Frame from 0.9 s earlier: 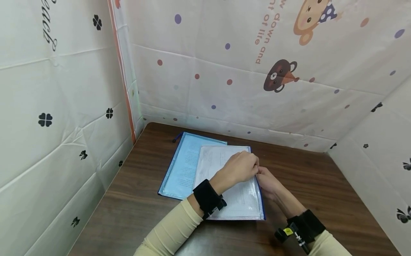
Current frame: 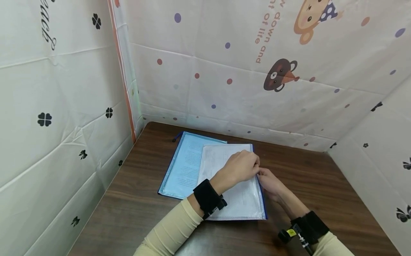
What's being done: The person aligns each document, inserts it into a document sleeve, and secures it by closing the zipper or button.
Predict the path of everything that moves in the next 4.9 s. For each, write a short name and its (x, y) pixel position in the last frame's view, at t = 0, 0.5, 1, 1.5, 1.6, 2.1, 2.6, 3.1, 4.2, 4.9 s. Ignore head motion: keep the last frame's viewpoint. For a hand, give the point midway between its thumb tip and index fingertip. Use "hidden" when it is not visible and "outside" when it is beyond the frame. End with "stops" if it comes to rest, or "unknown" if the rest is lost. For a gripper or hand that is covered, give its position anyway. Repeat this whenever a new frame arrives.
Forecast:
translucent white document sleeve with blue zipper: (231, 181) (231, 183) (231, 185) (232, 180) (230, 180) (233, 181) (244, 190) (262, 182) (280, 177) (290, 184)
white printed paper sheet: (231, 181) (231, 183) (232, 185) (232, 180) (230, 180) (233, 181) (244, 190) (262, 183) (280, 178) (290, 185)
left hand: (261, 168) (263, 170) (262, 170) (259, 163) (258, 161) (259, 163) (249, 144) (238, 136) (257, 146) (264, 152)
right hand: (253, 177) (252, 179) (252, 179) (261, 163) (261, 164) (260, 171) (268, 174) (288, 162) (293, 152) (265, 149)

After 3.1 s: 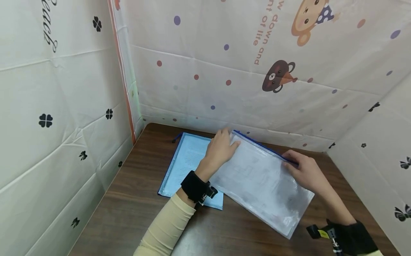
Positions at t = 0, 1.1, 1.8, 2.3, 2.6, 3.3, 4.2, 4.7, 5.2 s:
translucent white document sleeve with blue zipper: (261, 182) (278, 177) (289, 183) (290, 185) (288, 183) (299, 192) (297, 189) (298, 188) (294, 188)
white printed paper sheet: (261, 183) (278, 178) (289, 185) (290, 187) (288, 184) (299, 193) (297, 190) (298, 190) (294, 189)
left hand: (237, 136) (256, 146) (263, 152) (260, 155) (256, 153) (259, 165) (258, 162) (256, 160) (254, 160)
right hand: (286, 162) (291, 152) (264, 149) (262, 153) (258, 150) (263, 165) (268, 160) (271, 158) (273, 159)

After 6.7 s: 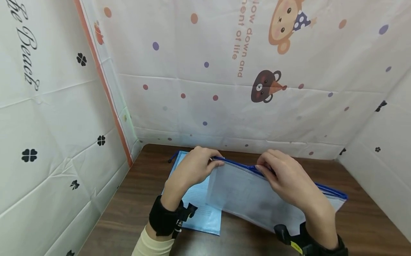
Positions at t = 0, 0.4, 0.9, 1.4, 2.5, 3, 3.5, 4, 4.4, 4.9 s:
translucent white document sleeve with blue zipper: (270, 198) (272, 199) (272, 199) (264, 194) (246, 184) (245, 184) (241, 183) (243, 185) (238, 184) (232, 182)
white printed paper sheet: (270, 200) (272, 200) (272, 200) (264, 196) (246, 185) (245, 185) (241, 185) (243, 186) (238, 185) (232, 183)
left hand: (226, 164) (244, 169) (248, 171) (242, 166) (229, 158) (227, 157) (221, 157) (244, 166) (241, 163) (236, 161)

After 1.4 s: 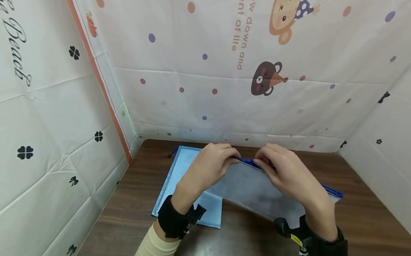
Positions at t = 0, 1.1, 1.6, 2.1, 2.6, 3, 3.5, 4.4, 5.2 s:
translucent white document sleeve with blue zipper: (265, 190) (246, 179) (245, 180) (241, 179) (243, 181) (238, 180) (232, 177) (224, 172) (224, 172)
white printed paper sheet: (265, 191) (246, 181) (245, 181) (241, 180) (243, 182) (238, 181) (232, 179) (224, 174) (224, 173)
left hand: (242, 161) (229, 153) (227, 153) (221, 153) (244, 161) (241, 159) (236, 157) (228, 153) (226, 151)
right hand: (258, 165) (262, 163) (262, 163) (260, 163) (255, 163) (256, 162) (255, 161) (259, 160) (266, 159)

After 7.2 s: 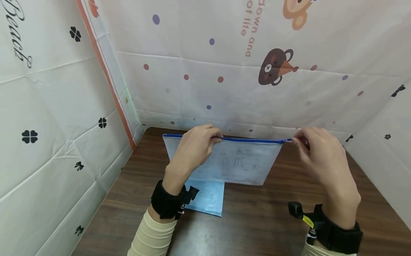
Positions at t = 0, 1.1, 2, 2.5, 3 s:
translucent white document sleeve with blue zipper: (222, 159) (229, 161) (237, 113) (253, 89) (248, 97)
white printed paper sheet: (222, 161) (229, 162) (236, 115) (249, 91) (244, 98)
left hand: (223, 140) (233, 142) (190, 108) (208, 112) (198, 108)
right hand: (300, 142) (260, 143) (283, 128) (298, 120) (283, 121)

